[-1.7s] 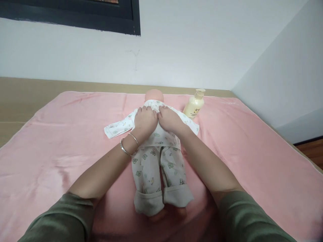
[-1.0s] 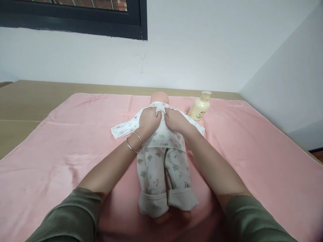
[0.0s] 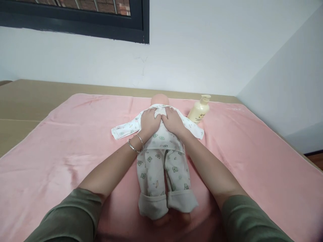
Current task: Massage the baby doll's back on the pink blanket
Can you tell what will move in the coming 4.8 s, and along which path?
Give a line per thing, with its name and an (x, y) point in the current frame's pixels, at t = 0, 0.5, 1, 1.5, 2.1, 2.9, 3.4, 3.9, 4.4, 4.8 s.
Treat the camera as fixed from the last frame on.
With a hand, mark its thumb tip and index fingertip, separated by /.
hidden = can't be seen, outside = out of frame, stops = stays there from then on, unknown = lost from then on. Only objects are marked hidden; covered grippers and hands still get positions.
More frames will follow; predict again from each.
left hand: (158, 114)/(158, 109) (158, 115)/(159, 113) (156, 113)/(158, 114) (158, 114)/(160, 114) (161, 117)/(162, 113) (160, 118)/(162, 117) (156, 114)/(157, 110) (157, 114)/(158, 109) (157, 113)/(157, 109) (159, 115)/(160, 115)

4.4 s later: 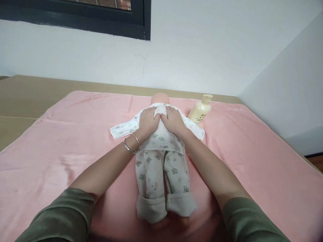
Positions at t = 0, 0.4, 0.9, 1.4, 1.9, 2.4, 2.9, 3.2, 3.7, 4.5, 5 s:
left hand: (157, 113)/(157, 108) (158, 114)/(160, 114) (158, 114)/(158, 115) (163, 122)/(165, 112) (156, 112)/(157, 111) (156, 114)/(159, 113) (161, 119)/(163, 112) (154, 110)/(157, 114) (159, 116)/(161, 111) (157, 114)/(159, 109) (156, 113)/(158, 108)
right hand: (162, 112)/(164, 109) (162, 112)/(164, 108) (162, 119)/(162, 112) (167, 112)/(164, 114) (161, 119)/(160, 111) (160, 119)/(163, 110) (166, 111)/(165, 109) (158, 119)/(161, 109) (164, 112)/(165, 109) stops

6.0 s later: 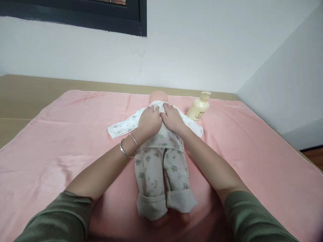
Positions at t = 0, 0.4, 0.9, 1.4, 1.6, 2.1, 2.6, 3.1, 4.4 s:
left hand: (158, 114)/(159, 111) (155, 112)/(156, 109) (153, 109)/(156, 111) (159, 116)/(161, 110) (154, 111)/(157, 109) (154, 111)/(155, 108) (154, 112)/(155, 107) (159, 119)/(161, 112) (153, 109)/(156, 108)
right hand: (162, 112)/(163, 105) (161, 112)/(161, 106) (159, 116)/(163, 107) (163, 109)/(162, 106) (161, 113)/(163, 109) (161, 110)/(163, 104) (159, 112)/(163, 105) (160, 112)/(164, 105) (157, 119)/(158, 110)

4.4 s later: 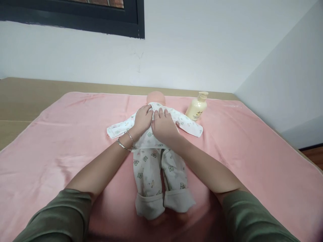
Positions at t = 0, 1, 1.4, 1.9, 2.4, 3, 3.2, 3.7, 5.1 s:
left hand: (151, 110)/(154, 108) (153, 113)/(155, 113) (153, 113)/(156, 115) (152, 111)/(154, 109) (154, 116)/(156, 114) (153, 111)/(154, 112) (156, 117)/(156, 112) (152, 110)/(153, 113) (153, 111)/(153, 107)
right hand: (154, 120)/(156, 110) (160, 111)/(161, 110) (159, 113)/(161, 110) (158, 112)/(160, 109) (158, 112)/(159, 108) (157, 116)/(158, 109) (162, 110)/(161, 108) (158, 119)/(158, 111) (158, 110)/(159, 109)

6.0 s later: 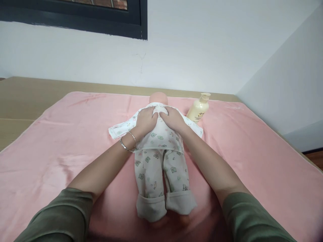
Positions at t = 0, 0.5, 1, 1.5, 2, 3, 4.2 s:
left hand: (155, 112)/(155, 107) (158, 115)/(158, 114) (156, 112)/(156, 113) (158, 113)/(158, 116) (159, 114)/(157, 114) (156, 115)/(156, 117) (157, 116)/(156, 114)

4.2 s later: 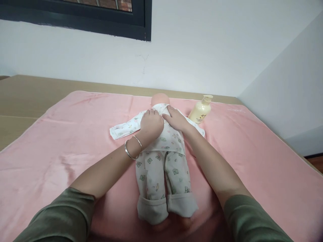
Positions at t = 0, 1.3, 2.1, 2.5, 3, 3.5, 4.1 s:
right hand: (163, 113)/(164, 110) (162, 118)/(160, 113) (161, 117)/(160, 116) (162, 113)/(162, 111) (167, 110)/(167, 99) (166, 110)/(166, 101) (164, 112)/(161, 106)

